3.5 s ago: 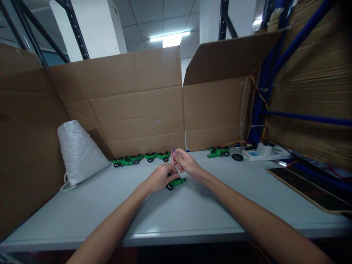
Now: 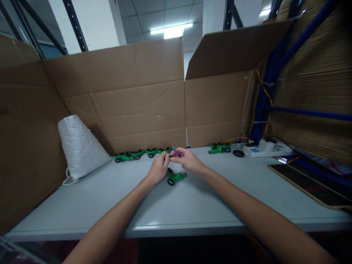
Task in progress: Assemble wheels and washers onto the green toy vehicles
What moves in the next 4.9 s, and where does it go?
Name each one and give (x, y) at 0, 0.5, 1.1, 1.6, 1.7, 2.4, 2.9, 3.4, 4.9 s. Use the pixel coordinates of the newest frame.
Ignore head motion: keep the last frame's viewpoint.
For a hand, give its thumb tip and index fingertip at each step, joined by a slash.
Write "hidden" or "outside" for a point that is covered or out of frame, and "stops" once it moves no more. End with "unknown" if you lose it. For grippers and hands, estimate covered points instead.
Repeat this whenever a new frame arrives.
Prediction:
green toy motorcycle: (176, 177) (176, 177) (176, 177) (178, 179) (181, 180) (186, 177) (186, 177) (185, 178) (188, 180)
purple-handled screwdriver: (176, 153) (181, 157) (182, 159) (185, 148) (184, 147) (181, 150) (178, 153) stops
small black plastic part: (175, 161) (179, 164) (181, 167) stops
left hand: (169, 155)/(169, 162) (168, 158)/(166, 162) (166, 161)/(168, 160) (176, 172)/(174, 171) (177, 173)/(176, 172) (184, 183)/(180, 175) (184, 180)/(178, 176) (184, 181)/(178, 177) (184, 180)/(183, 176)
right hand: (170, 158)/(172, 156) (179, 162)/(180, 161) (181, 162)/(183, 163) (181, 145)/(184, 151) (181, 145)/(183, 149) (178, 150)/(179, 151) (173, 155)/(176, 154) (171, 157)/(177, 157) (175, 153)/(174, 151)

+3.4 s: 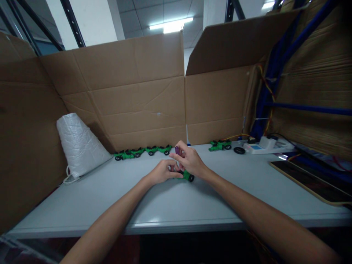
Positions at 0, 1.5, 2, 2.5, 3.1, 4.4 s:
left hand: (184, 178)/(178, 174) (184, 177)/(184, 173) stops
right hand: (171, 154)/(177, 154) (175, 150)/(174, 148) (175, 149)/(177, 155) (177, 147)/(172, 150) (173, 151)/(176, 152) (177, 146)/(175, 154)

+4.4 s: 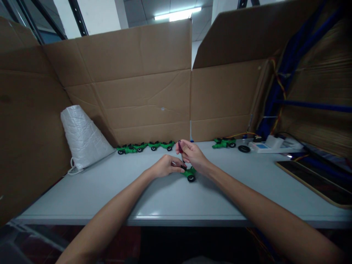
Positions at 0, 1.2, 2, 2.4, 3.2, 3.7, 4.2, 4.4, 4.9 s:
left hand: (186, 173)/(186, 169) (186, 172)/(186, 170) (187, 173)/(186, 169) (186, 172)/(185, 169) (186, 172)/(185, 169) (186, 171)/(184, 169) (186, 171)/(183, 168) (185, 171)/(183, 168) (184, 165)/(182, 166)

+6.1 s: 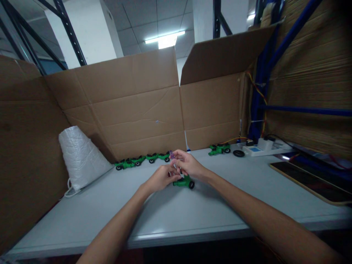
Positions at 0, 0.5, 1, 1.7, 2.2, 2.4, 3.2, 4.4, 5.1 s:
purple-handled screwdriver: (172, 157) (174, 156) (181, 151) (180, 168) (180, 169) (179, 168) (178, 160) stops
small black plastic part: hidden hidden hidden hidden hidden (175, 174) (170, 165) stops
left hand: (182, 178)/(179, 181) (181, 176)/(177, 179) (183, 180)/(182, 180) (180, 177)/(179, 178) (178, 174)/(177, 175) (178, 172)/(176, 173) (173, 161)/(172, 166) stops
right hand: (171, 161)/(171, 158) (173, 157)/(173, 156) (182, 153)/(179, 154) (181, 171)/(182, 172) (180, 173)/(182, 173) (180, 170)/(181, 171) (171, 163)/(175, 167) stops

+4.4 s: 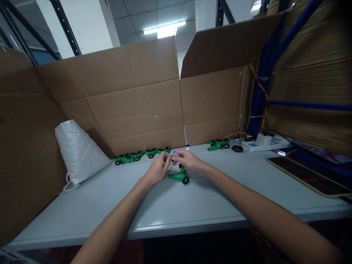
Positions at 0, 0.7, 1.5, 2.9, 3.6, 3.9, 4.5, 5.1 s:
purple-handled screwdriver: (175, 155) (174, 154) (177, 156) (182, 144) (177, 151) stops
small black plastic part: (171, 158) (171, 158) (172, 158) (174, 163) stops
left hand: (171, 158)/(171, 160) (171, 156)/(170, 159) (174, 157)/(174, 157) (175, 166)/(175, 162) stops
right hand: (170, 157)/(173, 161) (171, 156)/(174, 161) (173, 160)/(177, 160) (178, 147)/(178, 149) (173, 153)/(175, 155) stops

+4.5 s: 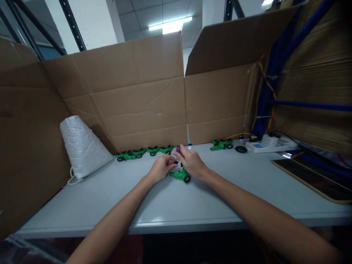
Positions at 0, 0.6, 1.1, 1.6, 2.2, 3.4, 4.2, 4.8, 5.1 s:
purple-handled screwdriver: (178, 150) (180, 148) (179, 149) (181, 147) (180, 152) (180, 155) (184, 153) (190, 151) (191, 156)
small black plastic part: (176, 162) (176, 162) (175, 161) (175, 160) hidden (169, 160) (167, 163) hidden hidden
left hand: (177, 166)/(175, 163) (177, 166)/(175, 163) (177, 166)/(175, 163) (176, 164)/(175, 161) (175, 156)/(174, 155) (172, 152)/(171, 163) (169, 162)/(172, 161) (190, 185)/(183, 173) (184, 183)/(183, 175)
right hand: (175, 153)/(177, 154) (176, 152)/(178, 154) (175, 152)/(177, 154) (178, 150)/(178, 151) (176, 154)/(179, 157) (178, 158)/(178, 158) (183, 155)/(183, 156) (189, 152)/(191, 154) (191, 158)/(192, 158)

